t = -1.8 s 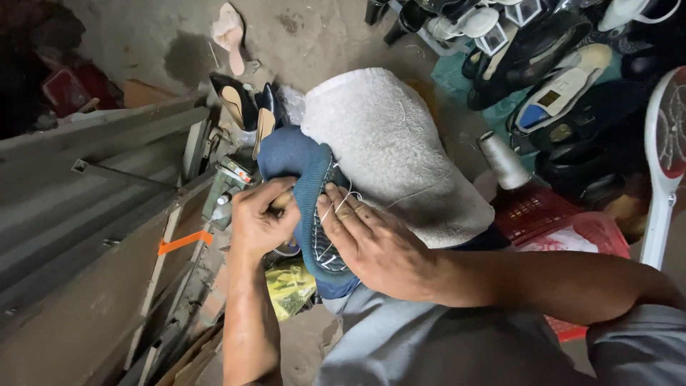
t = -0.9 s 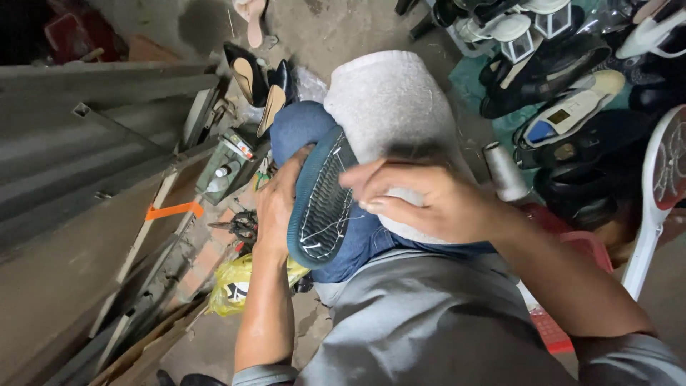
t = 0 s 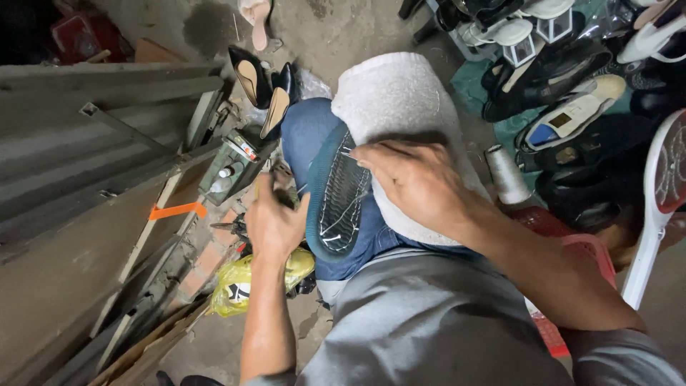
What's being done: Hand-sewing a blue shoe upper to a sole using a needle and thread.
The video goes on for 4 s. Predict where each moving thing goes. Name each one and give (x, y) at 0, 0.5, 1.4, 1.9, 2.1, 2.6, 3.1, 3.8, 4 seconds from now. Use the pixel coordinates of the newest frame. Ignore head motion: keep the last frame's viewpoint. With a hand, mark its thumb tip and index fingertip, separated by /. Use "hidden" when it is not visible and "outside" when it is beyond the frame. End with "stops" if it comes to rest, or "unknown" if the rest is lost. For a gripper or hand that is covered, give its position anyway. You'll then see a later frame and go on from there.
teal blue slide sandal: (339, 193) (349, 180) (353, 163) (350, 164) (351, 164) (358, 158) (364, 153) (379, 152) (370, 156)
wooden-handled sewing awl: (285, 195) (300, 207) (320, 185) (327, 194) (326, 189) (316, 186) (332, 210) (357, 249) (270, 268)
white sewing thread: (348, 153) (332, 181) (331, 162) (340, 167) (338, 165) (335, 158) (348, 161) (354, 178) (337, 186)
left hand: (311, 188)/(285, 183) (320, 201)/(302, 203) (324, 182)/(325, 164) (331, 185)/(329, 198) (328, 186)/(321, 178) (330, 176)/(330, 172) (343, 173)/(343, 151) (378, 251)/(376, 246) (299, 266)/(301, 257)
right hand: (367, 160)/(350, 159) (395, 170)/(379, 177) (366, 198)/(357, 136) (365, 216)/(362, 139) (365, 215)/(363, 139) (380, 201)/(374, 133) (394, 198)/(379, 130) (415, 187)/(403, 130) (402, 193)/(399, 135)

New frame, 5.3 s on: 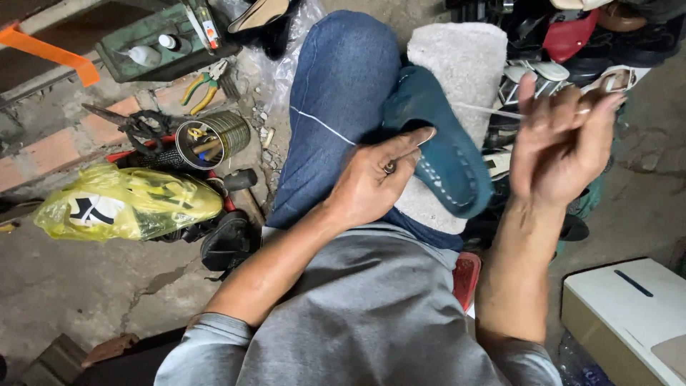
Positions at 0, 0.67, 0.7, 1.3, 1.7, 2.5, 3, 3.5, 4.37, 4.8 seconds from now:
teal blue slide sandal: (437, 139) (432, 130) (432, 131) (464, 129) (460, 129) (453, 128) (436, 138) (391, 159) (371, 159) (376, 161)
wooden-handled sewing awl: (394, 164) (399, 157) (399, 156) (322, 116) (405, 142) (399, 133) (385, 112) (363, 110) hidden hidden
white sewing thread: (477, 108) (330, 128) (330, 128) (375, 101) (368, 94) (368, 94) (388, 97) (399, 141) (410, 123) (403, 123)
left hand: (411, 163)/(428, 136) (412, 151)/(434, 126) (412, 150)/(434, 125) (338, 113)/(343, 80) (401, 165)/(420, 138) (403, 153)/(417, 113) (377, 136)/(407, 111) (358, 133)/(374, 129) (371, 131)/(374, 78) (392, 120)/(403, 76)
right hand: (621, 104)/(580, 122) (454, 215)/(454, 189) (449, 210)/(455, 192) (492, 162)/(516, 113) (490, 162)/(488, 143) (482, 158)/(479, 155) (439, 173)/(472, 127) (414, 196)/(439, 145) (443, 140)/(454, 132) (440, 133)/(432, 113)

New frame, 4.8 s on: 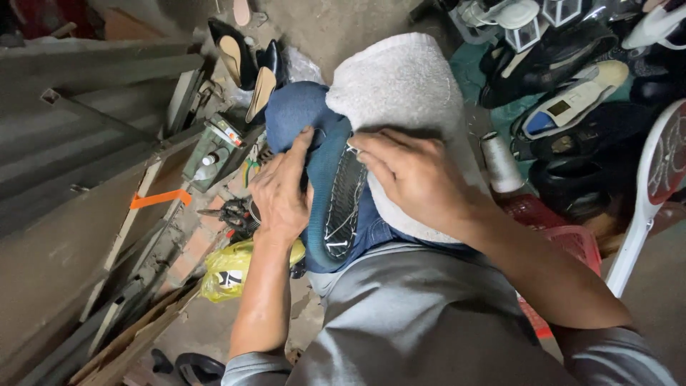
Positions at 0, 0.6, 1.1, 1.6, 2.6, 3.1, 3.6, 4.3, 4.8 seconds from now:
teal blue slide sandal: (334, 195) (337, 185) (352, 172) (357, 157) (376, 145) (380, 143) (361, 151) (373, 150) (384, 159)
wooden-handled sewing awl: hidden (278, 189) (286, 190) (307, 183) (317, 185) (281, 207) (245, 229) (330, 187) (360, 190)
white sewing thread: (350, 149) (328, 156) (310, 165) (309, 149) (323, 146) (346, 163) (306, 166) (298, 167) (370, 161)
left hand: (317, 163)/(310, 124) (306, 187)/(261, 174) (304, 183)/(292, 196) (313, 172)/(310, 155) (330, 176)/(325, 166) (328, 155)/(338, 153) (259, 227)/(267, 226) (336, 182)/(339, 164) (372, 188)/(373, 160)
right hand: (362, 155)/(344, 143) (372, 152)/(355, 135) (428, 188)/(416, 195) (361, 223)/(354, 133) (397, 189)/(387, 118) (415, 178)/(397, 118) (422, 172)/(406, 145) (380, 134)/(369, 105) (482, 67)/(490, 89)

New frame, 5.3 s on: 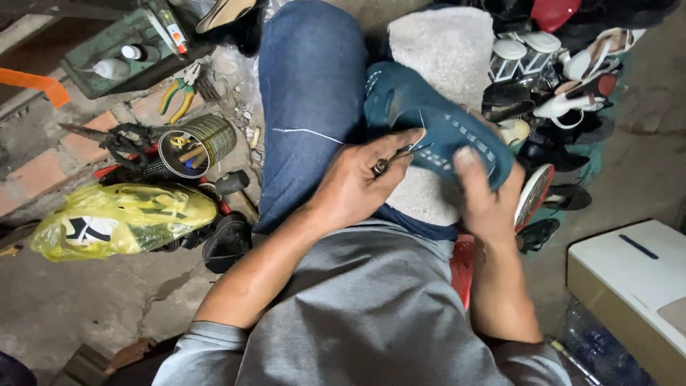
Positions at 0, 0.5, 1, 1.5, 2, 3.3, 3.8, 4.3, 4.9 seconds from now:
teal blue slide sandal: (434, 123) (456, 121) (451, 120) (444, 124) (401, 138) (377, 88) (386, 103) (386, 120) (390, 129)
wooden-handled sewing awl: (390, 161) (385, 144) (396, 133) (389, 129) (348, 128) hidden (403, 121) (366, 97) (360, 101)
white sewing thread: (332, 137) (362, 116) (362, 116) (362, 116) (412, 131) (370, 143) (368, 152) (481, 93) (446, 87)
left hand: (403, 163)/(418, 138) (387, 171)/(407, 137) (397, 155)/(416, 114) (386, 150)/(407, 119) (363, 129)/(374, 119) outside/(579, 375) (404, 172)/(416, 157) (375, 100)/(377, 75) (383, 102)/(377, 79)
right hand: (462, 148)/(465, 117) (500, 146)/(485, 147) (491, 147)/(474, 161) (473, 154)/(471, 133) (400, 193)/(439, 133) (303, 72)/(333, 46) (388, 148)/(432, 77) (527, 109)/(528, 99) (453, 103)/(449, 86)

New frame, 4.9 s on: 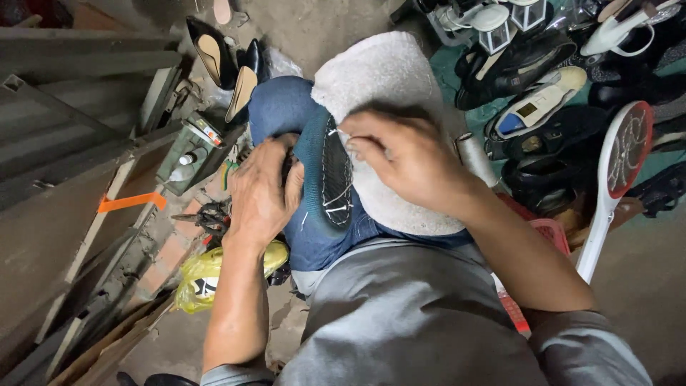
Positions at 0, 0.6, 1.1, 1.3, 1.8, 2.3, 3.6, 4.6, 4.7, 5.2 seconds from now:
teal blue slide sandal: (324, 174) (311, 168) (320, 158) (326, 153) (339, 147) (354, 142) (350, 152) (357, 152) (356, 151) (339, 158)
wooden-handled sewing awl: (287, 163) (233, 202) (240, 183) (266, 176) (302, 187) (310, 171) (301, 189) (347, 190) (347, 189) (249, 205)
white sewing thread: (338, 132) (275, 173) (282, 162) (300, 150) (315, 160) (320, 143) (317, 145) (360, 148) (360, 147) (290, 168)
left hand: (305, 157)/(299, 140) (263, 194)/(216, 193) (252, 175)/(253, 170) (290, 165)/(274, 145) (307, 169)/(306, 186) (317, 160)/(315, 158) (319, 175)/(282, 134) (353, 181)/(361, 155) (352, 181)/(357, 153) (256, 201)/(252, 186)
right hand: (355, 140)/(342, 130) (356, 140)/(346, 125) (423, 192)/(394, 162) (343, 217)/(335, 123) (369, 215)/(367, 144) (383, 191)/(380, 149) (421, 114)/(423, 90) (392, 222)/(415, 202) (383, 223)/(406, 197) (353, 204)/(359, 150)

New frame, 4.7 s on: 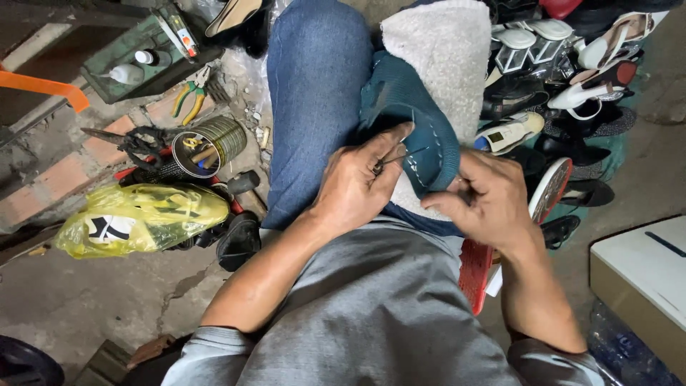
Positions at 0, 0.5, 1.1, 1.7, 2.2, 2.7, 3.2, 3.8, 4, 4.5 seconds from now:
teal blue slide sandal: (412, 123) (392, 125) (388, 91) (463, 100) (460, 106) (453, 104) (430, 126) (380, 137) (379, 138) (385, 142)
wooden-handled sewing awl: (388, 162) (259, 150) (405, 131) (371, 113) (404, 121) (398, 118) (358, 138) (322, 135) (330, 119) (347, 128)
white sewing thread: (412, 120) (315, 120) (413, 142) (407, 90) (358, 105) (358, 105) (490, 167) (413, 181) (443, 111) (412, 175)
left hand: (397, 155)/(414, 126) (268, 147)/(268, 128) (446, 192)/(426, 132) (376, 135)/(383, 93) (408, 142)/(432, 106) (405, 141)/(424, 103) (382, 134)/(408, 110) (354, 130)/(346, 124) (341, 118)/(350, 59) (364, 125)/(369, 75)
right hand: (420, 209)/(442, 186) (383, 180)/(423, 123) (393, 180)/(400, 145) (479, 136)/(479, 161) (502, 135)/(484, 146) (497, 132)/(482, 139) (442, 169)/(458, 180) (460, 168)/(460, 179) (506, 101)/(520, 97) (443, 148)/(438, 137)

